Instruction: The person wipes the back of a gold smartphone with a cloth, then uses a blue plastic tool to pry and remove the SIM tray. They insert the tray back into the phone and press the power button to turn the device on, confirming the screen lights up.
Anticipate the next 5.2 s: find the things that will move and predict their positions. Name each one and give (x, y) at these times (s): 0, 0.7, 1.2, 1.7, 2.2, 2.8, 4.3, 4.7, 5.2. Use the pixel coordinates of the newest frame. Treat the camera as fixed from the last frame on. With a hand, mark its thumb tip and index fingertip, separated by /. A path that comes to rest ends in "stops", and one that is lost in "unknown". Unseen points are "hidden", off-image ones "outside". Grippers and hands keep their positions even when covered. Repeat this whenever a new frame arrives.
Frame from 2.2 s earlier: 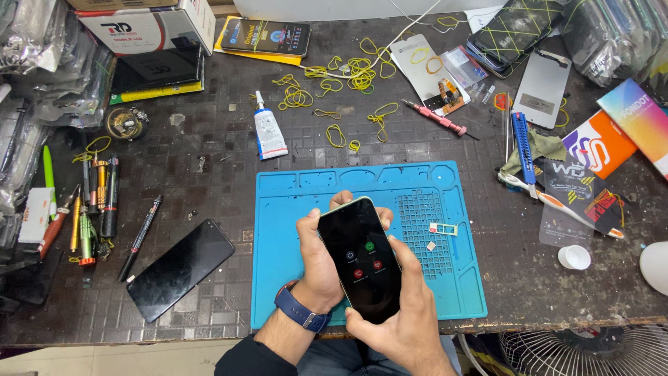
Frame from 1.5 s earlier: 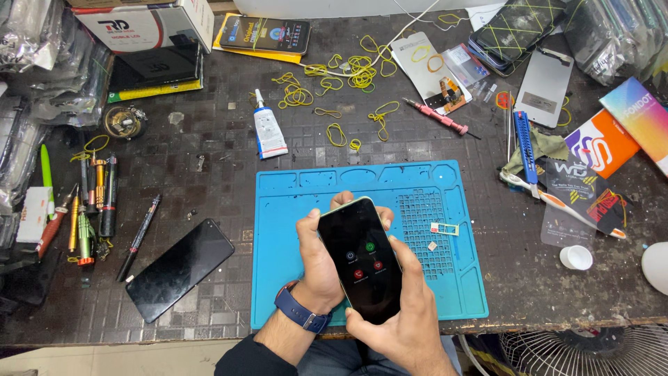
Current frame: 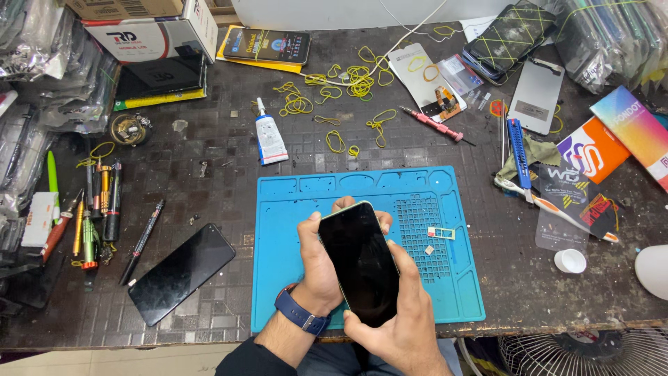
light green Samsung smartphone: (361, 263) (359, 264) (360, 265) (360, 266) (361, 267) (387, 267) (373, 308) (396, 274) (338, 228)
left hand: (314, 209)/(351, 217) (312, 211)/(351, 218) (313, 211)/(351, 221) (313, 212)/(353, 217) (313, 211)/(357, 212) (360, 255)/(399, 212) (398, 269)/(429, 317) (330, 201)/(417, 251) (354, 224)/(346, 216)
right hand: (350, 314)/(393, 241) (349, 315)/(390, 243) (350, 315)/(392, 243) (350, 316)/(390, 243) (348, 314)/(396, 242) (396, 335)/(407, 249) (422, 285)/(411, 270) (458, 265)/(447, 255) (434, 240)/(443, 218)

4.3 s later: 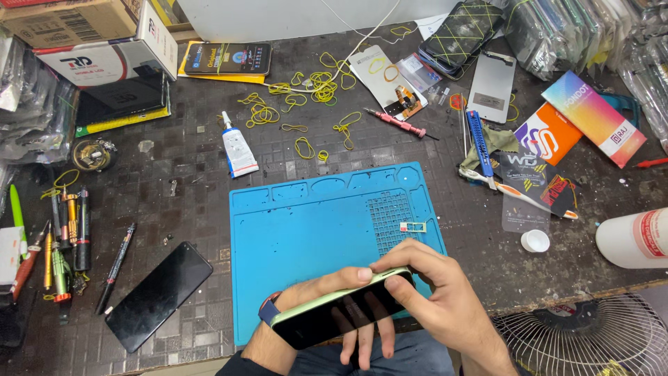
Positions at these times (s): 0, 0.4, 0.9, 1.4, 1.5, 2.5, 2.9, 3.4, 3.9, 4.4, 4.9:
light green Samsung smartphone: (342, 308) (364, 272) (303, 232) (315, 234) (316, 231) (302, 241) (299, 243) (298, 244) (296, 245) (296, 244) (291, 257)
blue utility knife: (480, 146) (480, 146) (480, 146) (472, 145) (474, 144) (444, 265) (437, 279) (437, 274) (430, 287) (390, 312) (463, 232)
left hand: (364, 268)/(399, 310) (294, 206)/(384, 247) (318, 227)/(312, 219) (329, 240)/(315, 224) (329, 238)/(318, 224) (315, 232)/(304, 224) (310, 236)/(302, 233) (312, 236)/(302, 233) (311, 236)/(301, 233) (319, 235)/(309, 234) (268, 246)/(304, 217)
right hand: (388, 280)/(377, 267) (421, 257)/(412, 248) (398, 235)/(406, 212) (472, 163)/(485, 154) (471, 164)/(487, 156) (382, 263)/(399, 250) (369, 260)/(394, 249) (366, 260)/(384, 251) (361, 260)/(374, 253) (351, 258)/(360, 251) (403, 264)/(407, 245)

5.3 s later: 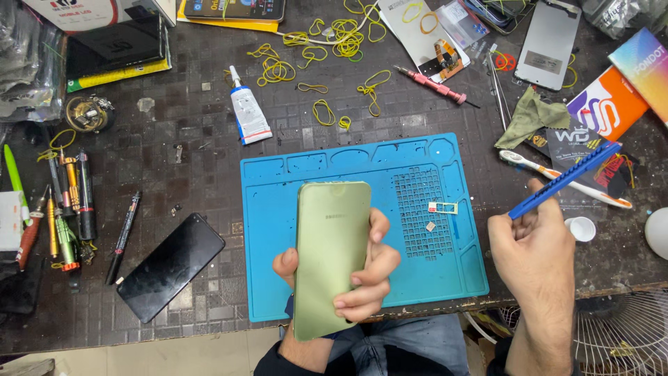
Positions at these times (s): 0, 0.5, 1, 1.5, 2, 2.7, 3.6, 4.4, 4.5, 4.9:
light green Samsung smartphone: (330, 259) (347, 277) (352, 237) (355, 231) (363, 231) (366, 233) (368, 238) (372, 237) stops
blue utility knife: (558, 184) (530, 179) (532, 185) stops
left hand: (284, 252)/(371, 237) (293, 283)/(397, 290) (367, 233)/(355, 199) (388, 231)/(358, 182) (405, 234)/(368, 185) (409, 241)/(373, 187) (409, 251)/(378, 194) (399, 237)/(375, 193) stops
right hand: (502, 215)/(532, 184) (506, 213)/(540, 177) (475, 226)/(505, 193) (400, 289)/(396, 274) (408, 286)/(396, 262) (403, 286)/(400, 275) (404, 281)/(408, 275) (405, 255)/(408, 249) (405, 256)/(408, 250) (408, 249)/(400, 212)

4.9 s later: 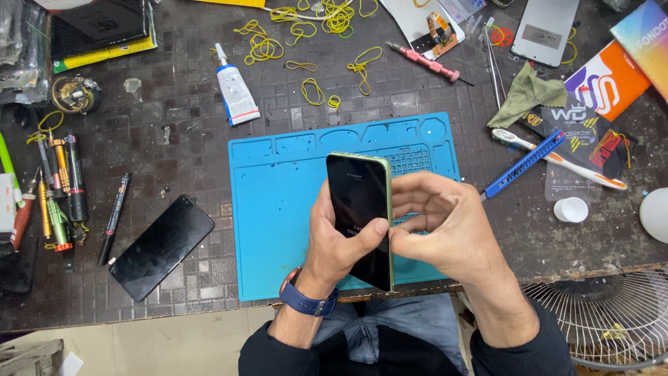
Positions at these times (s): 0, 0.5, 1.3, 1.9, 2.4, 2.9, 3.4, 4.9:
light green Samsung smartphone: (361, 219) (372, 229) (393, 236) (394, 262) (392, 271) (372, 244) (373, 245) (377, 234)
left hand: (384, 223)/(364, 174) (405, 251)/(386, 185) (416, 283)/(395, 206) (402, 297)/(392, 231) (387, 289)/(392, 233) (389, 254)/(407, 215) (383, 259)/(409, 226) (379, 246)/(392, 198)
right hand: (396, 230)/(389, 193) (403, 210)/(394, 162) (450, 241)/(431, 203) (450, 299)/(437, 275) (444, 312)/(432, 280) (428, 301)/(426, 286) (432, 304)/(435, 292) (437, 254)/(434, 234)

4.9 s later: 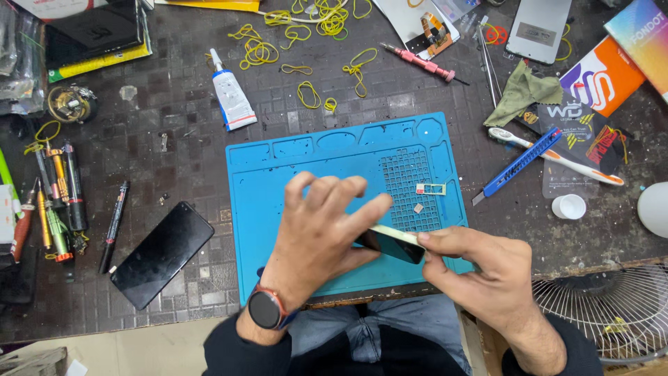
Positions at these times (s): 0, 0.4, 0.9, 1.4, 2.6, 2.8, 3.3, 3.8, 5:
light green Samsung smartphone: (371, 238) (340, 231) (334, 229) (334, 222) (377, 227) (391, 223) (380, 241) (356, 220) (358, 219)
left hand: (373, 250)/(383, 203) (345, 214)/(291, 174) (327, 199)/(293, 170) (324, 193)/(293, 167) (353, 230)/(310, 182) (367, 249)/(323, 194) (399, 232)/(388, 181) (367, 188)/(359, 160) (372, 191)/(361, 167)
right hand: (430, 257)/(427, 237) (399, 271)/(403, 251) (386, 274)/(382, 260) (387, 272)/(382, 244) (469, 249)/(421, 215) (471, 228)/(433, 208) (412, 217)/(387, 203) (384, 279)/(379, 229) (387, 269)/(378, 240)

